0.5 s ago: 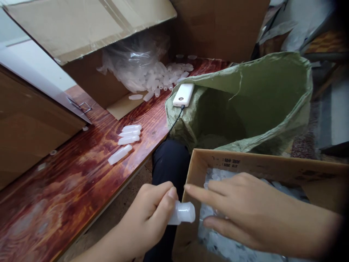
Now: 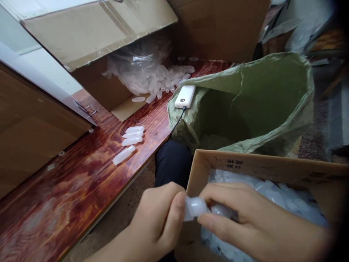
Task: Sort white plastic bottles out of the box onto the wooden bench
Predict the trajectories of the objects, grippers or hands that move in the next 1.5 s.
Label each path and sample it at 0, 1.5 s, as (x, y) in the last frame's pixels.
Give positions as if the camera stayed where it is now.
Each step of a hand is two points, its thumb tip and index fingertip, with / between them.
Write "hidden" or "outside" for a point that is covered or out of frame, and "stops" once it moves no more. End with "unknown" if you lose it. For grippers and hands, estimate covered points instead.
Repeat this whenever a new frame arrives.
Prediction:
white plastic bottle: (189, 208) (133, 156)
handful of translucent bottle caps: (224, 212) (263, 178)
left hand: (183, 195)/(184, 211) (220, 198)/(222, 193)
right hand: (199, 212)/(204, 221) (222, 144)/(223, 161)

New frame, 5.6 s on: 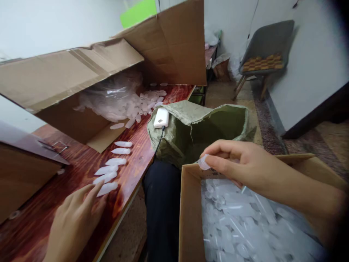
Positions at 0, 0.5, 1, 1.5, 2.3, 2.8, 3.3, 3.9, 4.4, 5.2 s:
white plastic bottle: hidden hidden hidden (190, 200) (186, 214) (180, 218) (180, 235) (135, 171) (126, 166) (123, 165)
white plastic bottle: hidden hidden hidden (206, 200) (207, 245) (187, 259) (160, 209) (145, 183) (124, 178) (137, 172)
left hand: (102, 197)/(103, 183) (229, 205)/(232, 194) unknown
right hand: (202, 160)/(202, 165) (207, 153)/(211, 160) (217, 160)/(212, 158) (215, 179)/(205, 181) (214, 203)/(202, 206) unknown

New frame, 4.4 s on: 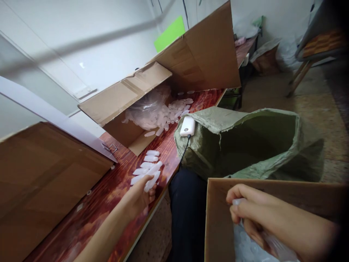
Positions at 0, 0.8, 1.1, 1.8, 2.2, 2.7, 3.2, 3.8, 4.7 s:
white plastic bottle: (152, 181) (163, 177) (163, 175) (180, 188) (201, 199) (203, 208) (210, 224) (143, 166) (146, 167)
handful of translucent bottle caps: (275, 246) hidden hidden hidden hidden hidden hidden (270, 217) hidden
left hand: (155, 176)/(155, 180) (170, 177)/(164, 172) (170, 177)/(163, 171) (187, 190)/(179, 189) (205, 194)/(204, 194) (203, 198)/(202, 212) (207, 216)/(211, 225) (148, 167)/(146, 161) outside
right hand: (216, 193)/(230, 213) (218, 197)/(220, 204) (215, 201)/(234, 218) (220, 194)/(218, 191) (235, 214)/(214, 204) (232, 238)/(221, 212) (229, 243)/(231, 237) (226, 173)/(233, 187) unknown

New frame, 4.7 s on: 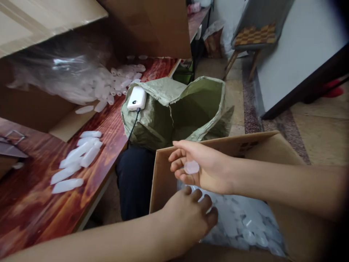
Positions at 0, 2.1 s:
left hand: (207, 224)/(209, 214) (159, 211)/(153, 230)

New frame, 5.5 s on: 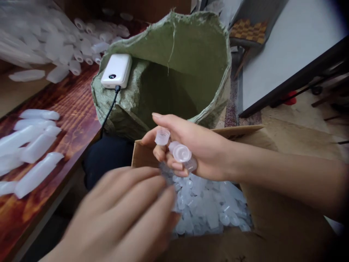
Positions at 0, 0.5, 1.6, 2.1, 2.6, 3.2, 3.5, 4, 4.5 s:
white plastic bottle: hidden hidden hidden hidden hidden (9, 193) (37, 170) (25, 180) hidden
handful of translucent bottle caps: (182, 154) (199, 134) hidden hidden hidden (189, 203) (186, 171) (185, 166) (189, 167)
right hand: (151, 116)/(149, 141) (174, 104)/(172, 110) (143, 244)/(143, 228) unknown

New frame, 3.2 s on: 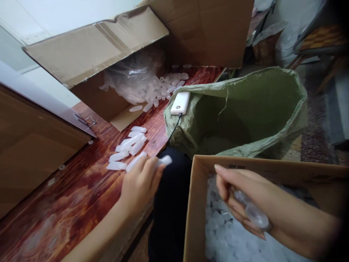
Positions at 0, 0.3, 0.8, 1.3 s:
white plastic bottle: (161, 163) (144, 159) (150, 162) (160, 166)
handful of translucent bottle caps: (254, 213) (248, 187) (244, 185) (253, 181)
left hand: (160, 168)/(159, 165) (145, 163)/(138, 159) unknown
right hand: (212, 165)/(223, 198) (220, 148)/(224, 169) (223, 152)/(226, 167) (217, 141)/(224, 159)

